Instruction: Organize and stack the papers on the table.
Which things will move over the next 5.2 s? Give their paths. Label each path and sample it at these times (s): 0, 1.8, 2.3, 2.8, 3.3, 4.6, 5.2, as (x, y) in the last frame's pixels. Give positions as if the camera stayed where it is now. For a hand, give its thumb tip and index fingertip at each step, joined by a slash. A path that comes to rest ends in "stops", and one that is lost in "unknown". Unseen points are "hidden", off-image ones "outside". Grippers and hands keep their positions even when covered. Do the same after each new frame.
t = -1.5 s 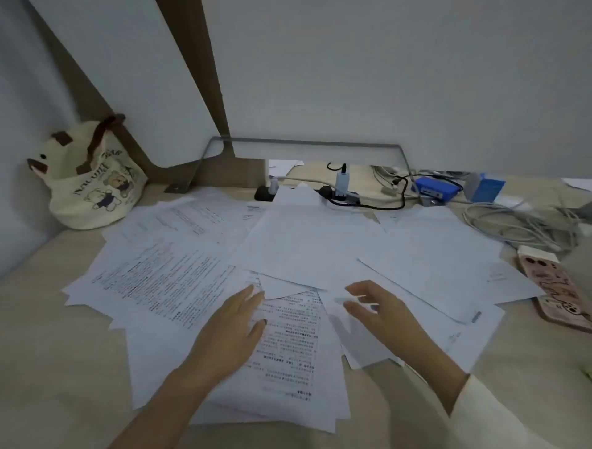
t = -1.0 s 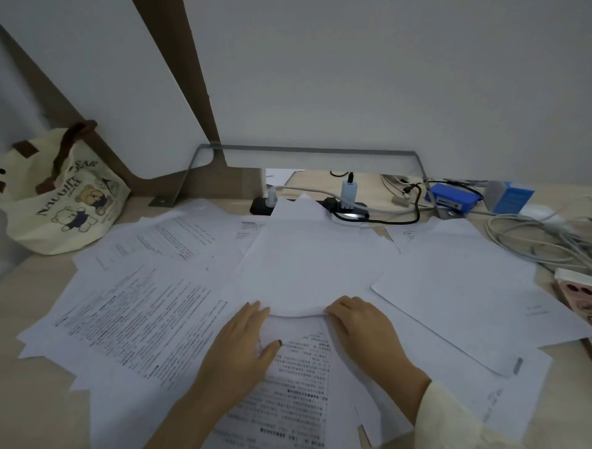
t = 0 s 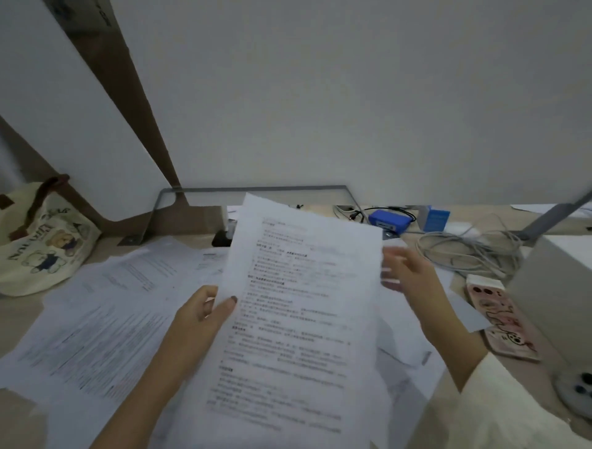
printed paper sheet: (291, 329) hidden (113, 395) outside (129, 363) hidden hidden
printed paper sheet: hidden hidden (156, 415) (163, 376) (216, 372) (226, 367) (217, 357)

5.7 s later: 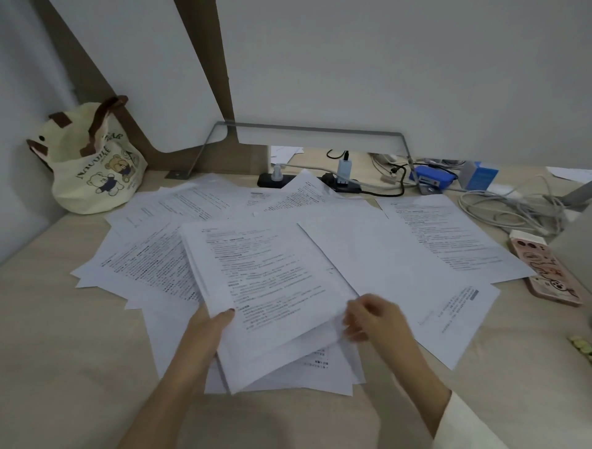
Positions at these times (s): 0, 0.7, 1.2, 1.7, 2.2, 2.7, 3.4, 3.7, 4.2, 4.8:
printed paper sheet: (264, 282) (251, 292) (223, 289) (240, 289) (256, 251) (228, 263) (233, 282) hidden hidden hidden
paper sheet with boxed text: (384, 264) (341, 232) (298, 251) (328, 307) (308, 327) (291, 323) (309, 306) (289, 318) (295, 303) (297, 305)
printed paper sheet: (449, 236) (449, 236) (449, 236) (449, 236) (449, 236) (449, 236) (449, 236) (449, 236) (451, 238) (374, 238)
left hand: (238, 307)/(237, 288) (216, 323)/(216, 301) (218, 321)/(213, 298) (218, 321)/(226, 300) (217, 323)/(231, 308) (218, 320)/(221, 303) (226, 324)/(240, 313) (242, 320)/(247, 305) (252, 303)/(250, 288) (254, 303)/(264, 288)
right hand: (349, 303)/(344, 314) (366, 267)/(352, 265) (380, 271)/(363, 263) (406, 273)/(389, 265) (358, 242)/(341, 238) (358, 285)/(362, 271) (368, 275)/(357, 260) (337, 272)/(335, 258) (434, 278)/(444, 262) (366, 277)/(358, 283)

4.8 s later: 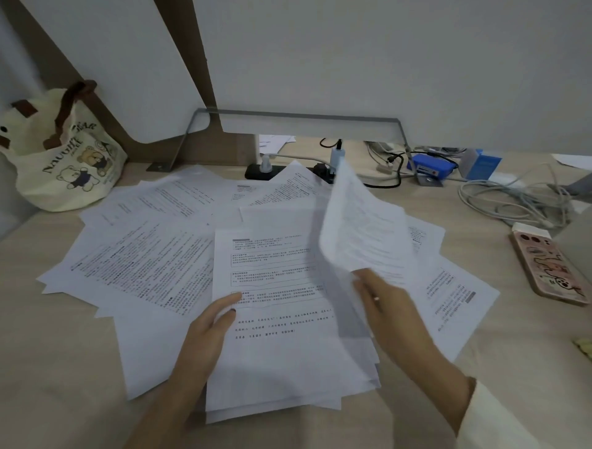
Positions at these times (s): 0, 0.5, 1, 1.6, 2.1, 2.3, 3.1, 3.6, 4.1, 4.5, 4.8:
printed paper sheet: (365, 236) (264, 294) (215, 305) (206, 305) (210, 309) (193, 314) (184, 311) (154, 259) (172, 259) (237, 226) (271, 176)
paper sheet with boxed text: (287, 215) (287, 215) (287, 215) (302, 228) (289, 209) (284, 240) (277, 312) (225, 301) (257, 315) (316, 308) (337, 281)
densely printed paper sheet: (421, 241) (421, 241) (421, 241) (421, 241) (421, 241) (421, 241) (421, 241) (421, 241) (421, 241) (421, 241) (390, 250)
paper sheet with boxed text: (453, 301) (453, 301) (453, 301) (453, 301) (453, 301) (453, 301) (453, 301) (453, 301) (453, 301) (446, 316) (447, 307)
left hand: (234, 308)/(246, 292) (231, 299)/(236, 291) (169, 307)/(169, 280) (161, 312)/(144, 279) (163, 317)/(149, 283) (168, 316)/(154, 286) (156, 315)/(165, 293) (175, 316)/(170, 293) (203, 310)/(192, 282) (254, 286)/(256, 255) (281, 251)/(286, 215)
right hand: (355, 281)/(347, 287) (248, 339)/(246, 345) (318, 271)/(327, 247) (328, 254)/(331, 251) (346, 191)/(330, 188) (343, 204)/(329, 207) (274, 251)/(262, 243) (180, 299)/(168, 294) (376, 275)/(390, 257) (419, 266)/(459, 264) (422, 267)/(454, 267)

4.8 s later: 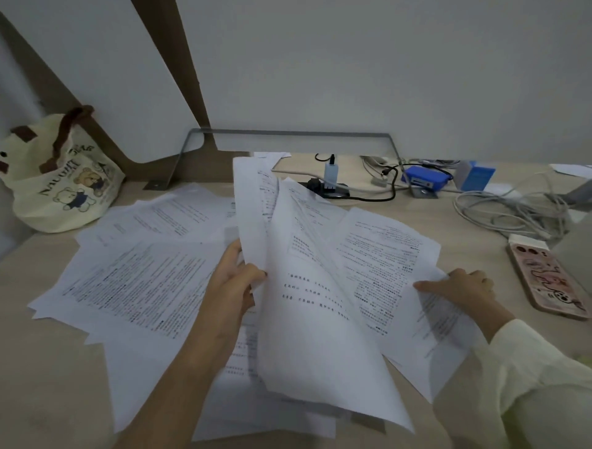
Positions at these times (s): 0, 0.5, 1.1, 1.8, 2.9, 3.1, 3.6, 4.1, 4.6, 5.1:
printed paper sheet: (254, 199) (238, 270) hidden hidden hidden hidden hidden hidden hidden hidden
paper sheet with boxed text: (319, 305) (312, 322) (284, 337) hidden hidden hidden hidden hidden hidden hidden
densely printed paper sheet: (379, 268) (458, 246) (427, 271) (299, 321) (298, 309) (302, 306) (207, 296) hidden hidden hidden
paper sheet with boxed text: (435, 329) (478, 321) (447, 396) (392, 376) (511, 192) (456, 190) (305, 316) (283, 316) (305, 311) (300, 321)
left hand: (268, 272)/(272, 236) (239, 322)/(255, 300) (234, 292)/(260, 301) (241, 309)/(248, 306) (241, 313)/(246, 310) (240, 313)/(243, 310) (240, 295)/(252, 303) (250, 315)/(254, 302) (245, 307)/(245, 294) (267, 310)/(260, 290)
right hand: (416, 283)/(449, 282) (482, 252)/(481, 244) (443, 289)/(437, 275) (431, 340)/(416, 336) (483, 196)/(492, 175) (457, 209)/(449, 182) (294, 349)/(285, 344) (327, 276)/(334, 257) (339, 244)/(346, 250) (359, 281)/(354, 286)

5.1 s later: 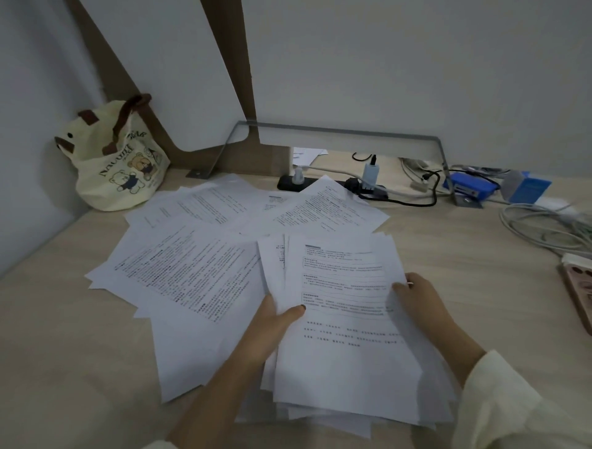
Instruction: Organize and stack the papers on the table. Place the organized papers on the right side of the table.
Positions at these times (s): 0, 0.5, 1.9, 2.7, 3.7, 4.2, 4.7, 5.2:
paper sheet with boxed text: (347, 319) (366, 285) (406, 270) (522, 378) (484, 355) stops
printed paper sheets: hidden hidden (301, 323) (301, 323) (301, 323) (312, 296) (316, 307) (248, 273)
printed paper sheet: hidden hidden hidden (386, 303) hidden hidden (195, 241) (100, 265)
left hand: (306, 305)/(299, 284) (308, 284)/(305, 255) (322, 288)/(327, 273) (438, 348)/(436, 327) (239, 339)/(213, 300) (234, 343)/(225, 311) (253, 293)/(261, 277) (215, 289)/(208, 261)
right hand: (397, 285)/(391, 290) (422, 274)/(414, 261) (442, 292)/(432, 280) (578, 372)/(574, 348) (356, 325)/(363, 307) (355, 317)/(342, 305) (384, 312)/(364, 285) (331, 324)/(319, 298)

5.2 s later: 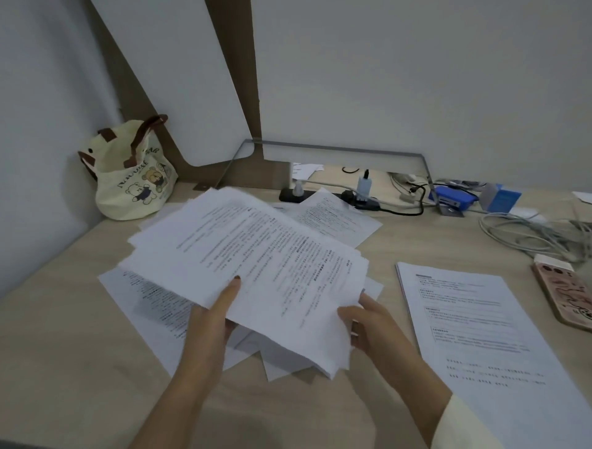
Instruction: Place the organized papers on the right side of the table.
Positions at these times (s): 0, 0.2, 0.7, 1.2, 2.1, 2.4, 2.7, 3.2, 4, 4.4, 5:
printed paper sheets: (264, 268) (296, 287) (287, 333) (282, 303) (298, 294) (337, 290) (328, 278) (335, 358) (310, 357) (345, 384) (292, 425)
printed paper sheet: (139, 259) (217, 322) (213, 274) (210, 224) (207, 253) (220, 316) (174, 211) (231, 322) (199, 327) (273, 318) (292, 315)
left hand: (242, 277)/(231, 256) (161, 260)/(205, 253) (247, 310)/(269, 304) (235, 290)/(246, 280) (211, 296)/(227, 287) (187, 295)/(201, 281) (136, 234)/(139, 213) (184, 346)/(210, 340) (261, 298)/(258, 308) (306, 314)/(296, 289) (245, 308)/(235, 299)
right hand: (339, 311)/(327, 290) (375, 297)/(366, 293) (358, 265)/(360, 262) (326, 251)/(340, 236) (349, 277)/(341, 262) (384, 279)/(376, 264) (375, 273)/(368, 255) (353, 316)/(343, 312) (355, 314)/(344, 324) (355, 298)/(341, 313) (335, 316)/(327, 292)

